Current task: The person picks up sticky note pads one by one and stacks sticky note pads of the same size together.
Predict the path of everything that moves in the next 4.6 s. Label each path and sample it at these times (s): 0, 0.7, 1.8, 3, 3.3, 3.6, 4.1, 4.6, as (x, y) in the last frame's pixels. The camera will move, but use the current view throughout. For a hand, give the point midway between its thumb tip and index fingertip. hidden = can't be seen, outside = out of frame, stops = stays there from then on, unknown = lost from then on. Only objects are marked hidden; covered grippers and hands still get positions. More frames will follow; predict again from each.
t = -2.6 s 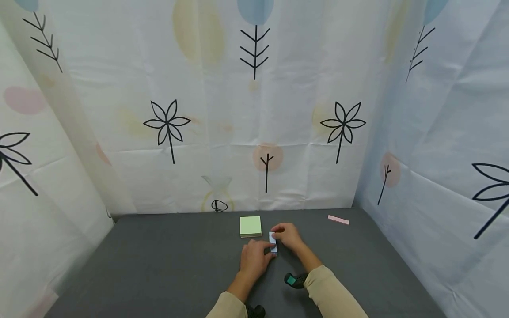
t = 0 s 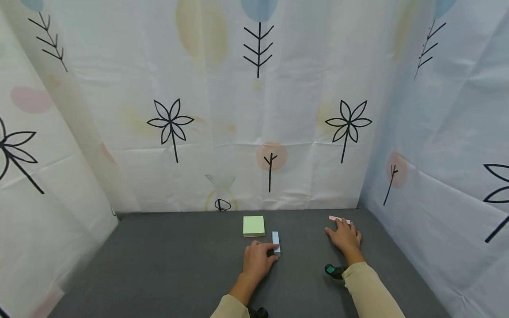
narrow pink sticky note pad: (340, 219) (320, 225) (306, 234) (303, 236) (302, 236) stops
right hand: (332, 225) (317, 232) (303, 242) (303, 241) (302, 242) (300, 243) (298, 242) (298, 238)

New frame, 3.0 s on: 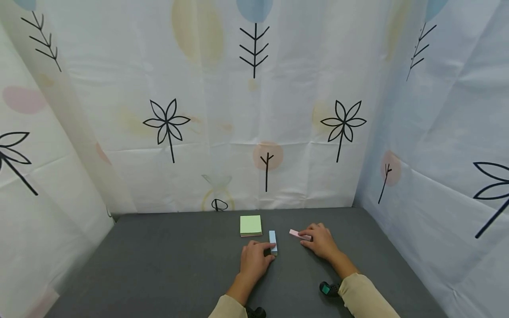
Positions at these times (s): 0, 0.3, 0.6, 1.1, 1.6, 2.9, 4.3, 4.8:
narrow pink sticky note pad: (300, 235) (299, 234) (296, 234) (295, 233) (296, 233) (294, 233) (276, 230) (273, 235)
right hand: (299, 240) (298, 240) (296, 241) (295, 241) (295, 237) (293, 230) (276, 227) (273, 232)

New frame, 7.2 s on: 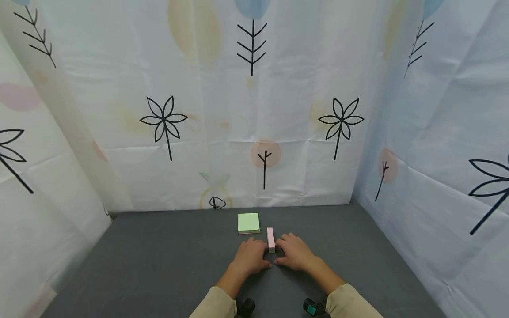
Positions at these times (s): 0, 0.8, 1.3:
left hand: (268, 260) (266, 261) (252, 260)
right hand: (275, 258) (277, 255) (291, 252)

